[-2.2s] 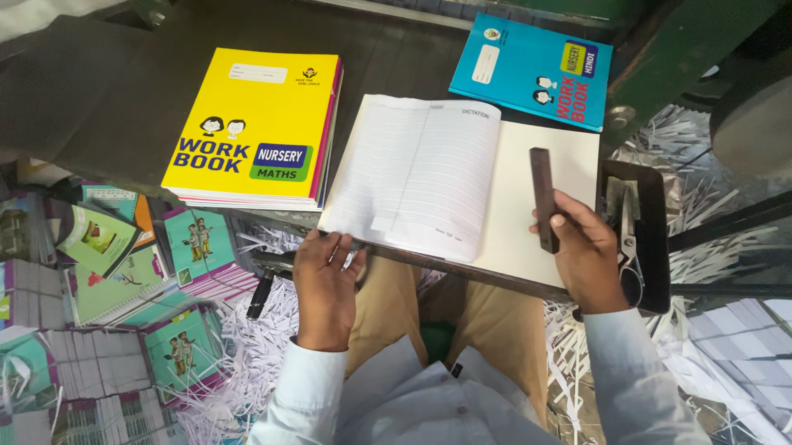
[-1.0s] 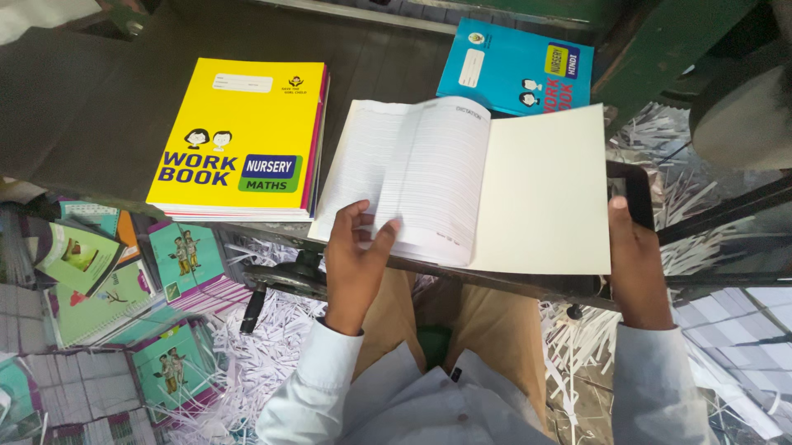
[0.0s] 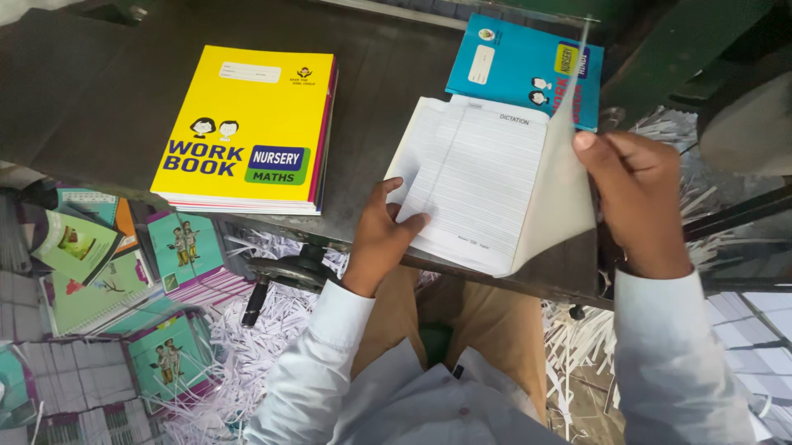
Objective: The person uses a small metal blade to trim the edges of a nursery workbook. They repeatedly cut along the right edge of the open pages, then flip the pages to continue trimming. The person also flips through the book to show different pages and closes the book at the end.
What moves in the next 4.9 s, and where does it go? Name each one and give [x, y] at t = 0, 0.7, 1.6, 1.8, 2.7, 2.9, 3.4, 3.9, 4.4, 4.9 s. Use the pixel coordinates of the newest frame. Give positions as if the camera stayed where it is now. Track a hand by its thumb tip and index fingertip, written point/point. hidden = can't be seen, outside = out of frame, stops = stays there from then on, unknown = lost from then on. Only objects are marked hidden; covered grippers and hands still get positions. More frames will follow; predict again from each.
orange-covered workbook: [485, 183] [458, 168] [457, 181] [456, 180] [469, 169] [470, 159] [484, 157] [481, 167] [476, 180] [478, 187]
left hand: [423, 218]/[399, 181] [379, 192]/[379, 176] [425, 211]/[411, 173] [441, 220]/[425, 187] [439, 204]/[421, 172] [432, 170]/[401, 141] [432, 154]/[431, 148] [447, 163]/[452, 156] [451, 174]/[457, 167] [444, 204]/[409, 227]
right hand: [585, 145]/[574, 171] [493, 199]/[491, 177] [466, 210]/[465, 195] [474, 206]/[472, 190] [517, 170]/[515, 160] [523, 164]/[521, 149] [535, 157]/[526, 135] [521, 165]/[521, 142] [515, 168]/[520, 147] [506, 162]/[506, 128]

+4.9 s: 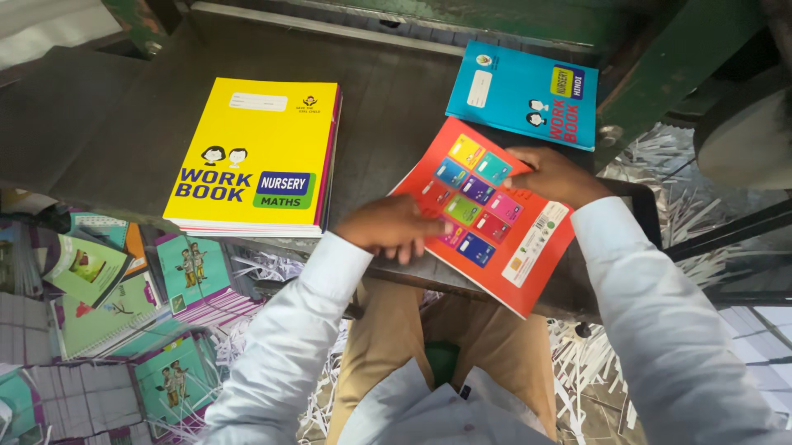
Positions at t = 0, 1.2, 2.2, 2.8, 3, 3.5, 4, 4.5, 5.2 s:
orange-covered workbook: [480, 210] [485, 225] [483, 218] [477, 215] [477, 215] [479, 223] [483, 218] [480, 223] [487, 228]
left hand: [446, 228]/[412, 250] [466, 159]/[470, 159] [485, 172]/[490, 166] [503, 177]/[503, 177] [505, 176]/[504, 176] [502, 186]/[505, 179] [497, 175]/[506, 164] [440, 161]/[439, 166] [435, 184]/[440, 174]
right hand: [507, 185]/[507, 152] [510, 181]/[502, 165] [525, 176]/[520, 163] [524, 180]/[524, 182] [524, 179]/[525, 179] [543, 197]/[533, 176] [545, 186]/[540, 171] stops

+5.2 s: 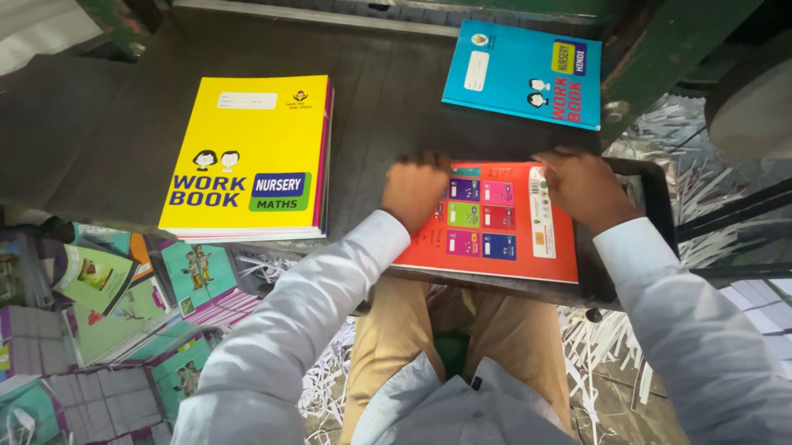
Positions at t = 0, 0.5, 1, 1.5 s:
orange-covered workbook: [485, 220] [479, 207] [489, 202] [489, 209]
left hand: [429, 178]/[433, 167] [422, 155]/[397, 125] [435, 140]/[432, 132] [440, 142]/[433, 137]
right hand: [546, 170]/[537, 154] [552, 168]/[556, 144] [572, 157]/[571, 147] [553, 185]/[561, 168]

